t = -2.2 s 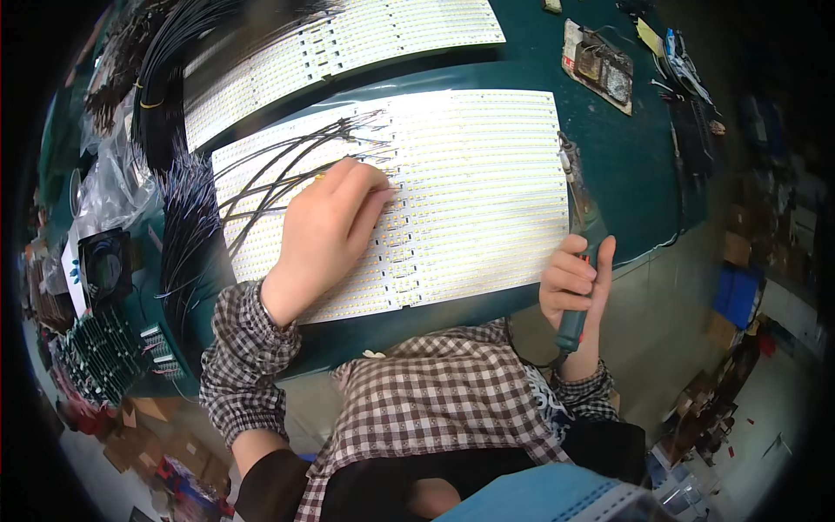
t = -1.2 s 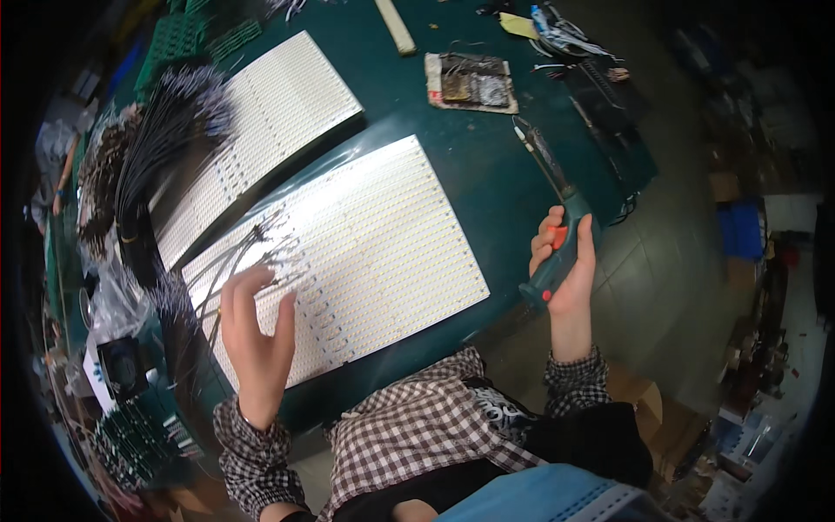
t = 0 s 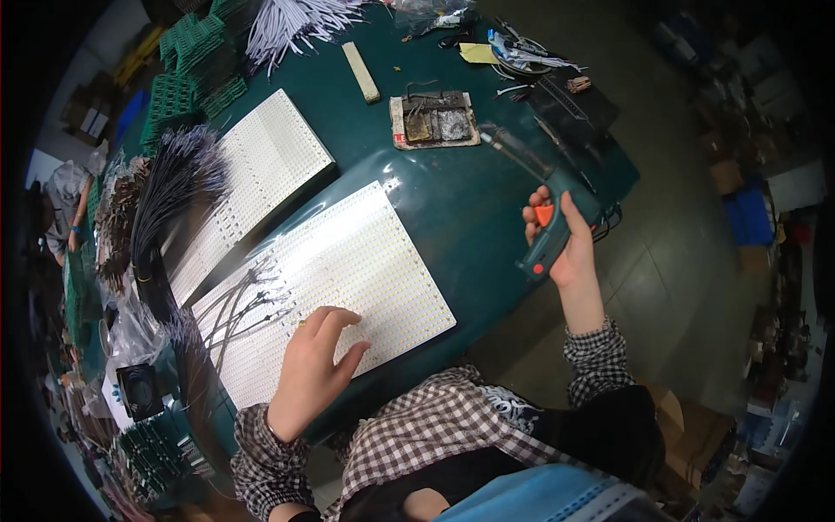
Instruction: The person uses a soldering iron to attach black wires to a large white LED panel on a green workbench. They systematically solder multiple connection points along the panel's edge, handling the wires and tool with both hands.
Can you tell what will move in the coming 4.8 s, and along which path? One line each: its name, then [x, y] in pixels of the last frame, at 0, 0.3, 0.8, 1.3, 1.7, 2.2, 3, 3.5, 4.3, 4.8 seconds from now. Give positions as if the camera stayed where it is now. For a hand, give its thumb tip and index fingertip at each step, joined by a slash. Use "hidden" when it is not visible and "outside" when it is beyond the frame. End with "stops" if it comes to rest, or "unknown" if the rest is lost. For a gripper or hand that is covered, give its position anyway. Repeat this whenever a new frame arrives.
green soldering gun with orange trigger: [569, 196] [540, 191] [522, 182] [510, 188] [523, 203] [529, 159] [545, 160] [563, 177] [551, 174] [538, 178]
left hand: [363, 344]/[355, 321] [419, 327]/[412, 290] [513, 253]/[492, 212] [502, 251]/[478, 223] [477, 317]/[466, 275] [212, 398]/[201, 388] [196, 331]/[192, 329] [187, 318]/[183, 310] [115, 316]/[109, 306] [310, 301]/[307, 299]
right hand: [567, 193]/[543, 192] [547, 188]/[516, 188] [534, 181]/[494, 175] [509, 203]/[490, 196] [543, 198]/[518, 189] [546, 164]/[516, 168] [559, 172]/[529, 179] [572, 187]/[545, 191] [562, 186]/[535, 191] [551, 194]/[526, 200]

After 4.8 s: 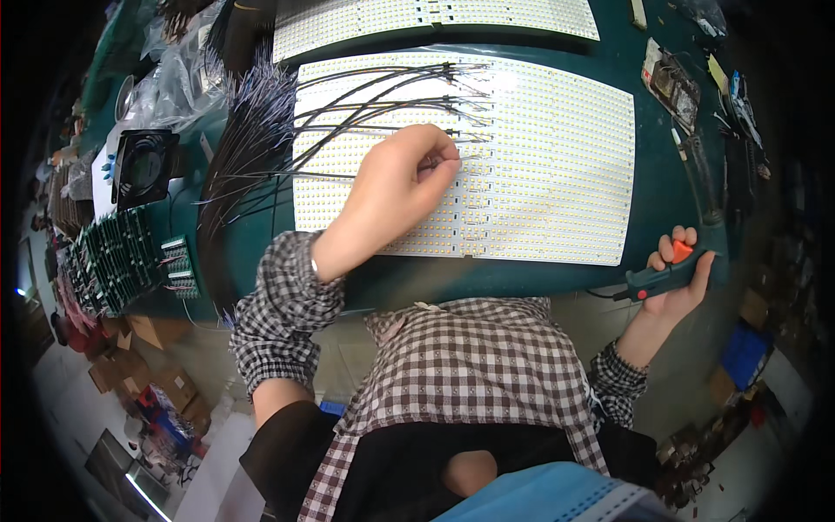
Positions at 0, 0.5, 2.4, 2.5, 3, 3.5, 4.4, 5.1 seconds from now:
green soldering gun with orange trigger: [711, 235] [702, 238] [640, 242] [637, 241] [618, 247] [605, 250] [596, 249] [607, 249]
black wire: [326, 175] [343, 168] [357, 159] [356, 159] [356, 158] [357, 158] hidden [359, 157]
left hand: [453, 167]/[447, 160] [462, 161]/[457, 159] [471, 160]/[465, 159] stops
right hand: [709, 255]/[689, 237] [703, 260]/[676, 241] [625, 277]/[615, 245] [622, 277]/[611, 245] [599, 277]/[594, 241] [572, 284]/[584, 253] [561, 282]/[582, 248] [573, 281]/[597, 243]

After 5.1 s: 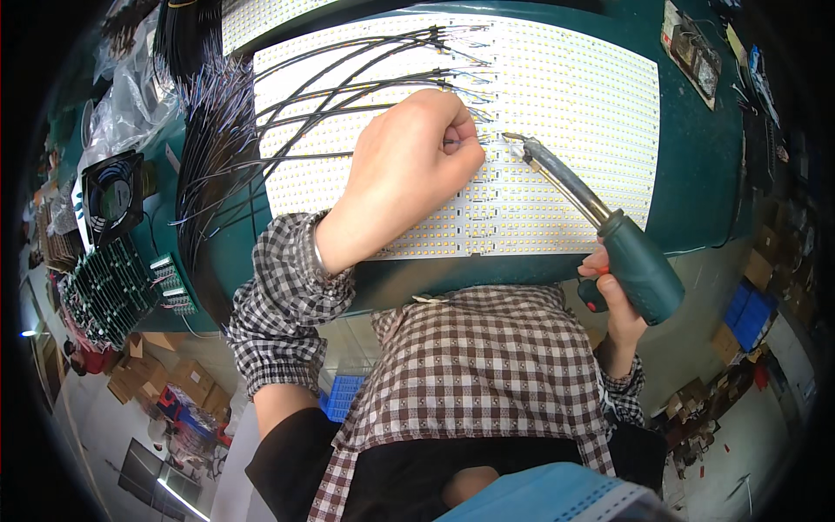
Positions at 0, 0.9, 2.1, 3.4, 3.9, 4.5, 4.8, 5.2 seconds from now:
green soldering gun with orange trigger: [626, 240] [644, 237] [625, 240] [618, 241] [625, 243] [637, 238] [645, 236] [637, 240]
right hand: [588, 276]/[614, 231] [622, 271]/[616, 230] [598, 276]/[601, 235] [589, 277]/[596, 238] [597, 278]/[602, 240] [614, 273]/[611, 232] [623, 271]/[618, 230] [619, 274]/[611, 234]

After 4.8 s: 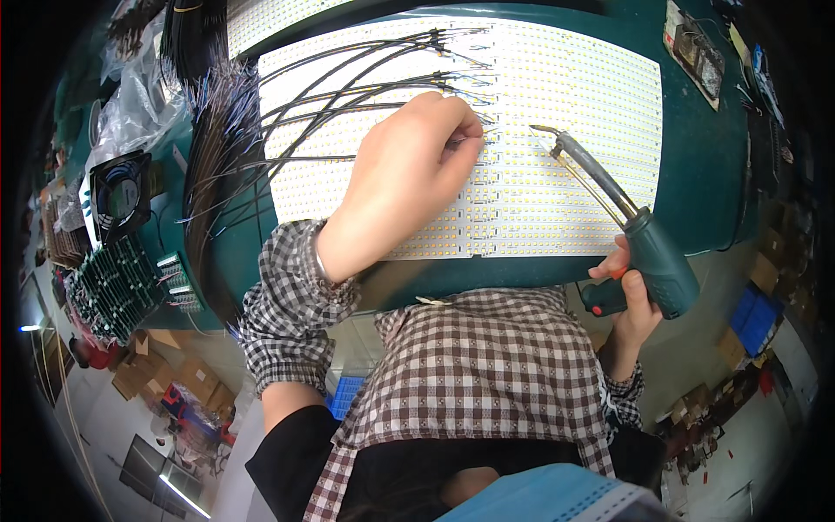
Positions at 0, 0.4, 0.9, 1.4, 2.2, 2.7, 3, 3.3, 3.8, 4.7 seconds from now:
green soldering gun with orange trigger: [648, 238] [640, 241] [670, 236] [680, 228] [679, 241] [681, 251] [671, 250] [664, 255] [659, 258] [632, 262]
black wire: [334, 158] [336, 156] [325, 135] stops
black wire: hidden hidden hidden hidden hidden hidden [310, 193] [313, 184] [316, 177] [318, 168]
left hand: [471, 143]/[467, 139] [472, 141]/[467, 135] [381, 158]/[377, 144] [211, 147]/[201, 138] [149, 109]/[147, 100] [359, 150]/[360, 132] [442, 169]/[434, 165] [450, 164]/[441, 161] [456, 167]/[449, 159] [459, 166]/[451, 158]
right hand: [625, 273]/[621, 232] [622, 275]/[614, 235] [648, 271]/[642, 231] [664, 261]/[655, 225] [660, 270]/[656, 232] [660, 280]/[656, 240] [652, 287]/[647, 240] [647, 291]/[640, 245] [632, 297]/[633, 247] [606, 303]/[608, 255]

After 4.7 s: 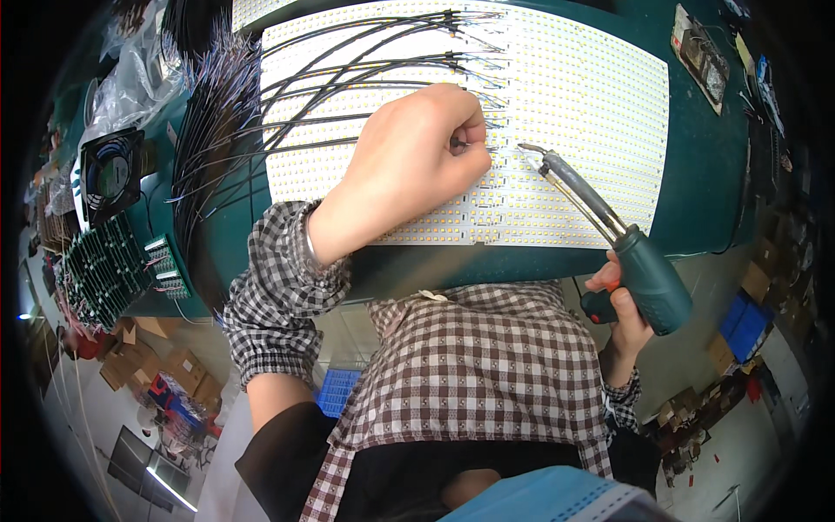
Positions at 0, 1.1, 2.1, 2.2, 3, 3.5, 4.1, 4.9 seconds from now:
green soldering gun with orange trigger: [639, 253] [633, 254] [623, 253] [623, 252] [625, 255] [639, 252] [636, 251] [623, 253]
right hand: [615, 292]/[614, 246] [603, 293]/[606, 249] [579, 289]/[615, 240] [584, 288]/[608, 245] [585, 289]/[603, 251] [609, 287]/[612, 242] [611, 287]/[612, 240] [585, 290]/[598, 264]

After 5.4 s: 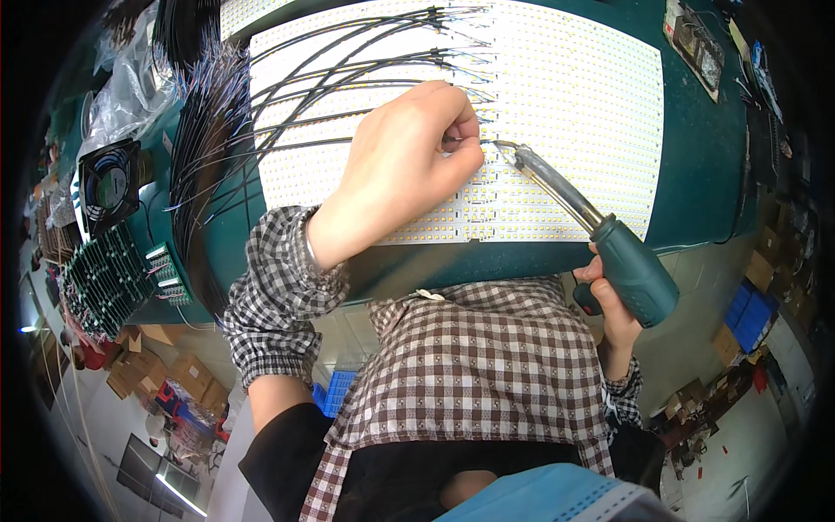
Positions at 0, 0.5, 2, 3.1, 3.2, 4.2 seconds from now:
green soldering gun with orange trigger: [620, 245] [624, 246] [684, 231] [668, 244] [668, 244] [634, 256]
left hand: [467, 144]/[460, 136] [467, 142]/[458, 135] [225, 105]/[219, 102] [461, 149]/[458, 141] [461, 149]/[458, 141] [468, 158]/[462, 150]
right hand: [578, 282]/[612, 234] [593, 283]/[598, 246] [663, 260]/[660, 221] [650, 279]/[643, 235] [650, 279]/[642, 235] [607, 292]/[608, 247]

